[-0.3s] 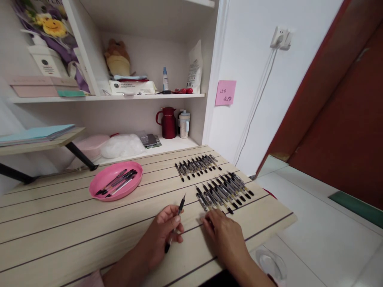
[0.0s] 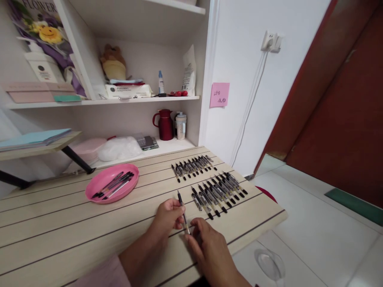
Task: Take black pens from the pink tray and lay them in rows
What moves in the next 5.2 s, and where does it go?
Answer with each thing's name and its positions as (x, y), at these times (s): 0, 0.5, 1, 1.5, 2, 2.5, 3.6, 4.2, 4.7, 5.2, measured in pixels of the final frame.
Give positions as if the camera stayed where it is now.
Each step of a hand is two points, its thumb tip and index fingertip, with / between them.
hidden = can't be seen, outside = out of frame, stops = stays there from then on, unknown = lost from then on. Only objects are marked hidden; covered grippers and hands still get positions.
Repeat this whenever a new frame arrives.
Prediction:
black pen: (184, 214) (195, 208) stops
black pen: hidden hidden hidden hidden (118, 179) (121, 178) (150, 211) (150, 212) (153, 212) (151, 215)
clear and black pen cap: hidden hidden hidden hidden hidden (128, 166) (155, 187) (157, 189) (164, 184) (169, 162)
left hand: (187, 208)/(183, 207) (196, 201)/(187, 190) (197, 199)/(189, 189) (149, 177)/(149, 171) (117, 191)/(117, 191) (124, 178)/(127, 181) (155, 200)/(158, 207) (155, 203)/(157, 204) (158, 205)/(161, 205) (154, 204)/(159, 199)
right hand: (191, 236)/(190, 231) (200, 236)/(200, 238) (201, 234)/(201, 238) (201, 236)/(201, 240) (201, 238)/(200, 243) (193, 237)/(193, 244) (154, 185)/(156, 194) (154, 186)/(154, 190) (164, 178)/(162, 179) (168, 166)/(169, 166)

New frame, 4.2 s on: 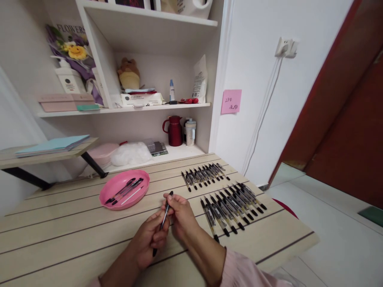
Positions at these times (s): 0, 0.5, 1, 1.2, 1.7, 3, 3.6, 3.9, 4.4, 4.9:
clear and black pen cap: (169, 199) (177, 194) (181, 169) (180, 175) (181, 180) stops
right hand: (167, 195)/(167, 199) (177, 188)/(175, 188) (179, 174)/(180, 174) (182, 178)/(181, 177) (182, 184)/(182, 181) (163, 192)/(164, 200) (164, 193)/(165, 199) (169, 189)/(169, 192) (185, 174)/(185, 174) (187, 190)/(183, 187)

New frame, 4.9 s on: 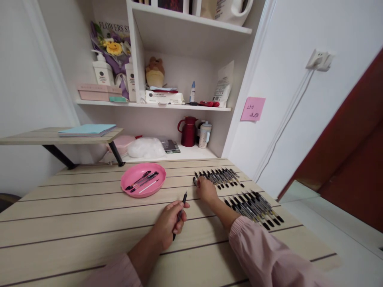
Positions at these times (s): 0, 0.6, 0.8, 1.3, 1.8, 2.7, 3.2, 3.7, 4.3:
black pen: (225, 219) (225, 218) (225, 218) (221, 220) (222, 218) (227, 220) (231, 220) (232, 221) (232, 223)
black pen: (180, 215) (182, 216) (185, 210) (192, 188) (193, 187) (196, 183) stops
left hand: (184, 203)/(188, 207) (188, 204)/(189, 205) (190, 198)/(189, 199) (193, 183)/(192, 183) (195, 180)/(192, 180) (198, 183)/(195, 178) (197, 183)/(196, 177) (192, 185)/(193, 178) (146, 177)/(143, 176)
right hand: (202, 189)/(198, 185) (211, 204)/(209, 205) (215, 239)/(212, 244) (229, 236)/(229, 240) (233, 229)/(233, 233) (233, 232)/(234, 237) (235, 229)/(236, 236) (236, 229)/(237, 235) (207, 236)/(211, 247)

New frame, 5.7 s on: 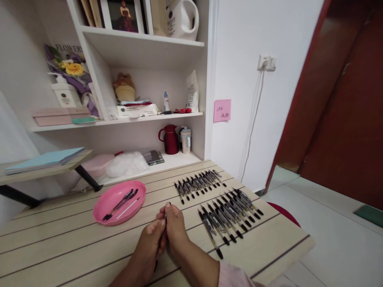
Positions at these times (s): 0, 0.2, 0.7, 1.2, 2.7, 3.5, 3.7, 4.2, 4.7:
black pen: (161, 238) (155, 243) (155, 246) (152, 248) (165, 274) (165, 272) (164, 272) (165, 272) (165, 268)
clear and black pen cap: (167, 210) (163, 215) (164, 215) (173, 203) hidden hidden hidden hidden hidden
left hand: (167, 218)/(165, 232) (165, 223)/(164, 233) (163, 227)/(163, 230) (159, 228)/(161, 228) (176, 243)/(178, 254) (176, 245)/(181, 258) (176, 244)/(181, 256) (177, 247)/(181, 257) (174, 244)/(178, 251)
right hand: (167, 201)/(162, 213) (165, 201)/(159, 213) (169, 200)/(159, 209) (169, 199)/(166, 204) (180, 231)/(178, 239) (178, 233)/(178, 243) (180, 232)/(176, 234) (192, 221)/(187, 219) (223, 249)/(214, 244)

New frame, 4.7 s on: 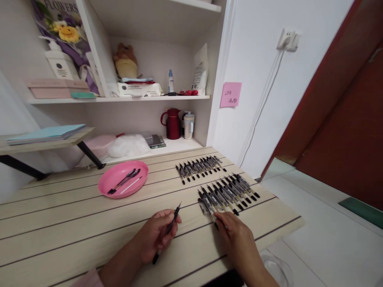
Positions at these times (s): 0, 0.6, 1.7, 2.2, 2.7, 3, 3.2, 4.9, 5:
black pen: (167, 234) (168, 233) (201, 216) stops
black pen: hidden hidden hidden hidden hidden hidden hidden (124, 178) (122, 170)
clear and black pen cap: hidden hidden hidden hidden hidden hidden hidden (133, 173) (131, 162)
left hand: (176, 216)/(179, 221) (178, 216)/(180, 221) (200, 203)/(196, 201) (196, 204)/(196, 199) (198, 210)/(195, 198) (199, 211)/(194, 198) (199, 210)/(195, 198) (127, 176)/(124, 177) (128, 174)/(128, 176)
right hand: (220, 222)/(212, 218) (213, 217)/(210, 222) (206, 238)/(208, 241) (212, 236)/(212, 240) (214, 220)/(213, 224) (214, 218)/(214, 224) (214, 216)/(214, 222) unknown

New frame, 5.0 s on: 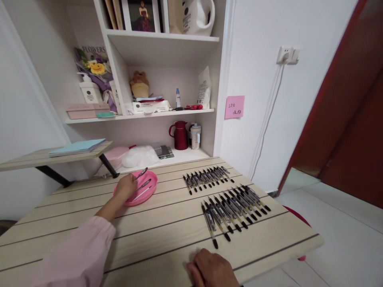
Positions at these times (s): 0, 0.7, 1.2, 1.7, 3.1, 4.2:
black pen: (135, 179) (185, 243) (179, 252) (174, 239) (168, 214) (170, 215)
clear and black pen cap: (144, 171) (192, 224) (209, 216) (194, 213) hidden hidden
left hand: (140, 183)/(140, 184) (190, 245)/(186, 259) (182, 249)/(189, 252) (180, 225)/(179, 226) (173, 203)/(172, 203) (175, 203)/(176, 206)
right hand: (193, 256)/(195, 269) (189, 216)/(183, 231) (211, 206)/(209, 210) (187, 213)/(187, 213) (183, 186)/(181, 183) (171, 188)/(175, 197)

